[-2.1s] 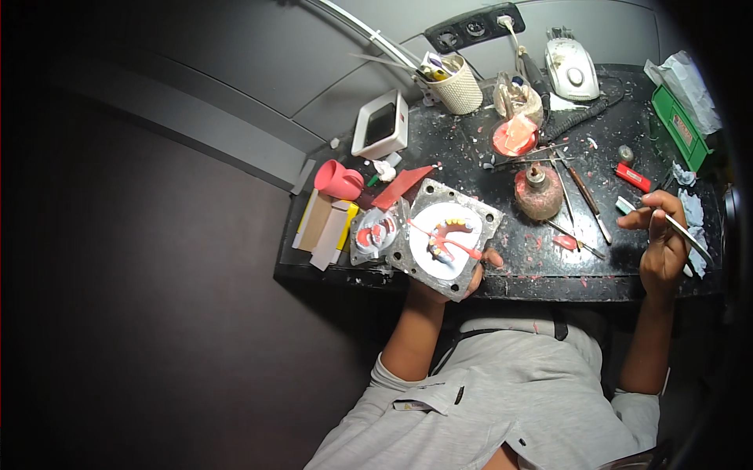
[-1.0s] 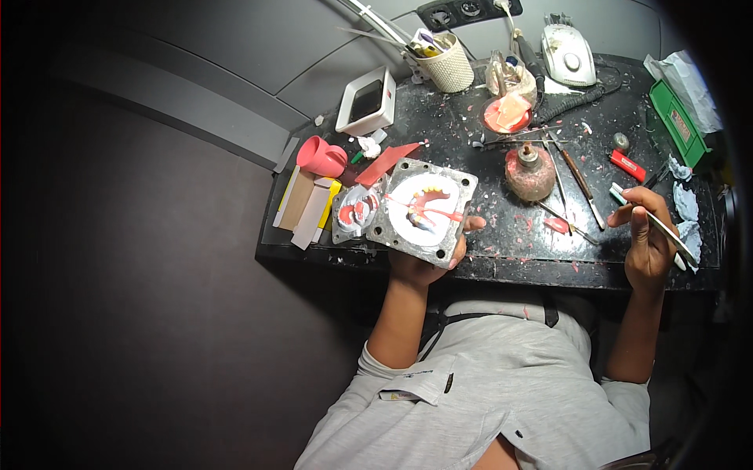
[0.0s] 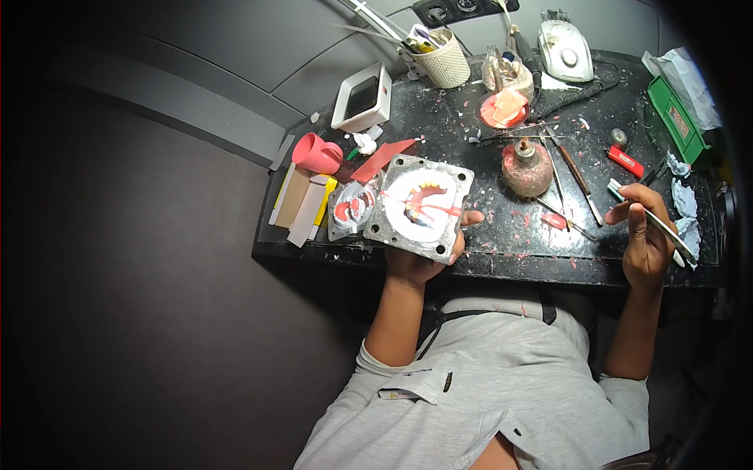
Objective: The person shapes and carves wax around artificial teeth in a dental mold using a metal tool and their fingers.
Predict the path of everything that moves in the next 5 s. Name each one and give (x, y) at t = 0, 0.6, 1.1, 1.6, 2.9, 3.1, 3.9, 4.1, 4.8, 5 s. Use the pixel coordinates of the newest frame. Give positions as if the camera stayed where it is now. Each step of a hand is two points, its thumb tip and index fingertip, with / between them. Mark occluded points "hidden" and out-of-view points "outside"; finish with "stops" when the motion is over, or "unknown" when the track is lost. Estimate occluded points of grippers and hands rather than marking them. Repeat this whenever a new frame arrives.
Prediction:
metal dental flask with artificial teeth: (420, 208) (413, 216) (412, 220) (415, 219) (437, 215) (441, 216) (442, 232) (440, 233) (437, 237) (430, 244)
flat-handled metal carving scalpel: (658, 222) (656, 222) (655, 221) (655, 220) (654, 222) (654, 223) (517, 266) (514, 268) (513, 273) (521, 284)
left hand: (388, 196)/(449, 180) (378, 200)/(433, 167) (377, 192)/(436, 165) (384, 191)/(436, 164) (383, 212)/(432, 180) (383, 234)/(427, 183) (440, 267)/(393, 183) (435, 269)/(387, 185) (424, 272)/(393, 186) (404, 277)/(402, 181)
right hand: (635, 202)/(622, 188) (635, 202)/(621, 186) (634, 202)/(622, 186) (635, 201)/(622, 188) (633, 203)/(620, 189) (632, 203)/(620, 189) (489, 252)/(486, 240) (488, 253)/(485, 243) (484, 257)/(483, 247) (487, 268)/(486, 257)

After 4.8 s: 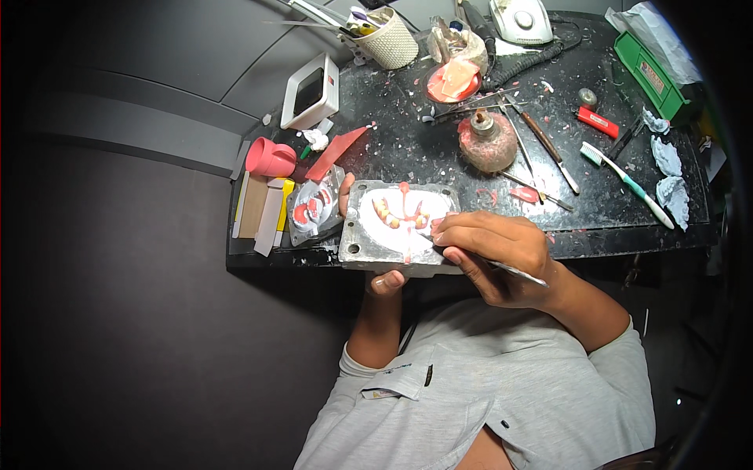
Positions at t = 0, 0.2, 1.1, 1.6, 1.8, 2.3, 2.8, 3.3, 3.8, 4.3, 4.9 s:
metal dental flask with artificial teeth: (401, 227) (394, 236) (385, 225) (390, 216) stops
flat-handled metal carving scalpel: (485, 258) (496, 270) (510, 250) (473, 242) (467, 245) stops
left hand: (391, 267)/(350, 178) (369, 276)/(357, 173) (311, 233)/(360, 176) (310, 239)/(352, 177) (311, 241)/(349, 179) (308, 242)/(354, 177) (309, 242)/(355, 179) (357, 238)/(325, 194) (405, 228)/(318, 205) (369, 232)/(331, 190) (314, 241)/(349, 179)
right hand: (452, 245)/(448, 235) (456, 257)/(452, 246) (474, 236)/(469, 226) (437, 241)/(434, 225) stops

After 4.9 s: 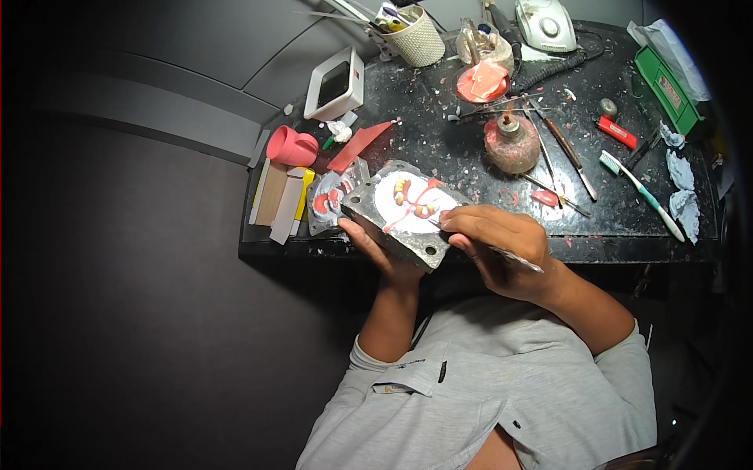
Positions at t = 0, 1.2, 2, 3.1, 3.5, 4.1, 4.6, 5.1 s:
metal dental flask with artificial teeth: (408, 210) (409, 210) (409, 211) (408, 211) (408, 211) (412, 225) (423, 226) (423, 224)
flat-handled metal carving scalpel: (486, 246) (488, 244) (488, 244) (487, 245) (488, 243) (645, 174) (666, 166) (665, 164)
left hand: (333, 231)/(370, 172) (332, 231)/(369, 172) (333, 230)/(371, 173) (328, 229)/(373, 170) (328, 229)/(375, 170) (330, 227)/(373, 168) (346, 233)/(394, 167) (364, 241)/(412, 162)
right hand: (455, 235)/(451, 222) (455, 232)/(453, 221) (456, 232)/(454, 221) (455, 234)/(453, 223) (456, 232)/(454, 221) (635, 150)/(605, 123) (650, 146)/(639, 131) (651, 147)/(633, 145)

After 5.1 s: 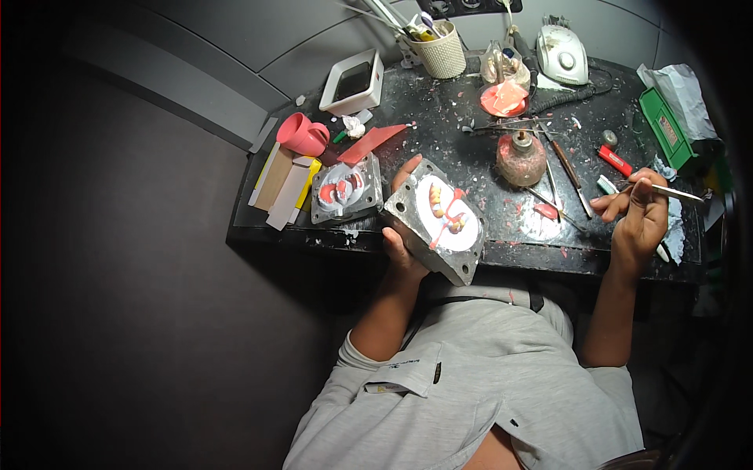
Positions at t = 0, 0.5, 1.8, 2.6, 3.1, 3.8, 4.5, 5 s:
metal dental flask with artificial teeth: (437, 220) (421, 220) (413, 219) (415, 217) (415, 218) (416, 218) (438, 230) (442, 233)
flat-handled metal carving scalpel: (657, 189) (644, 185) (637, 187) (632, 190) (630, 189) (629, 190) (630, 196) (492, 287)
left hand: (383, 227)/(429, 162) (346, 199)/(422, 160) (339, 190)/(419, 153) (334, 191)/(411, 155) (352, 185)/(424, 160) (344, 189)/(425, 158) (362, 175)/(476, 189) (374, 173)/(480, 189)
right hand: (645, 174)/(629, 172) (625, 173)/(615, 171) (617, 175)/(609, 171) (611, 177)/(603, 175) (607, 177)/(602, 173) (606, 178)/(599, 178) (608, 182)/(602, 175) (466, 271)/(455, 254)

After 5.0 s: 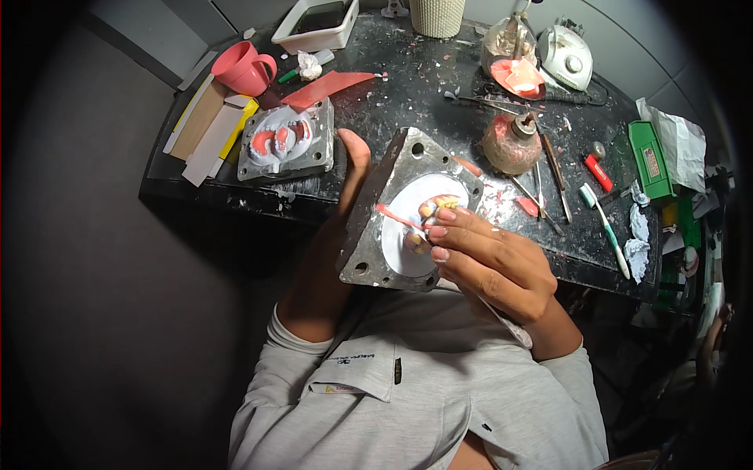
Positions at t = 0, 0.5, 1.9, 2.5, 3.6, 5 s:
metal dental flask with artificial teeth: (411, 211) (413, 209) (416, 209) (417, 209) (395, 209) (387, 206)
flat-handled metal carving scalpel: (476, 290) (477, 285) (483, 290) (480, 292) (606, 217) (596, 209)
left hand: (333, 122)/(463, 167) (332, 122)/(462, 164) (325, 129)/(456, 155) (331, 123)/(460, 156) (318, 121)/(462, 174) (380, 123)/(464, 164)
right hand: (441, 266)/(437, 246) (444, 253)/(445, 232) (455, 249)/(452, 225) (443, 246)/(449, 227) (606, 219)/(582, 198) (583, 202)/(568, 197)

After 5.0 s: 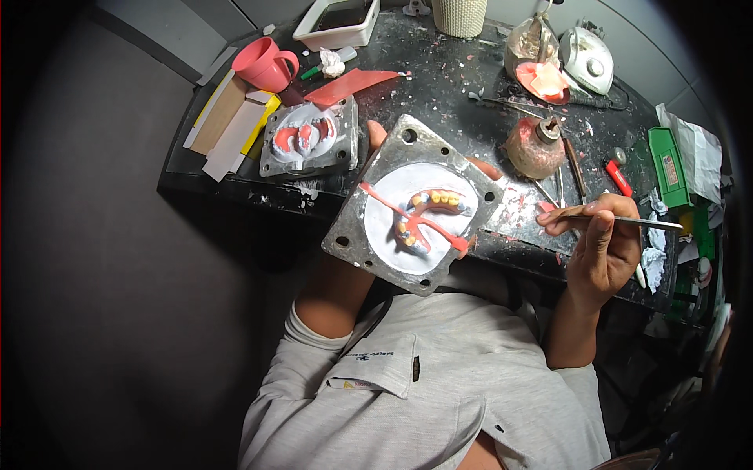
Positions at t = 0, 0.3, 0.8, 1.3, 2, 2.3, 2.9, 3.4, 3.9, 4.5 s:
metal dental flask with artificial teeth: (413, 207) (411, 206) (412, 204) (412, 203) (413, 204) (412, 205) (414, 204) (432, 210) (433, 215) (434, 222)
flat-handled metal carving scalpel: (618, 220) (614, 206) (602, 213) (599, 214) (598, 214) (598, 214) (597, 215) (535, 251) (520, 233) (522, 232)
left hand: (407, 123)/(490, 168) (419, 127)/(486, 169) (399, 115)/(486, 162) (414, 120)/(485, 165) (391, 116)/(480, 154) (348, 110)/(483, 177) (376, 110)/(484, 159) (331, 128)/(474, 151) (328, 133)/(474, 151) (330, 134)/(472, 151)
right hand: (606, 211)/(591, 206) (604, 196)/(592, 194) (584, 201)/(576, 199) (579, 203)/(572, 202) (574, 204)/(569, 202) (574, 204)/(568, 202) (573, 202)/(567, 201) (498, 242)/(485, 224) (483, 236)/(469, 224) (486, 231)/(474, 225)

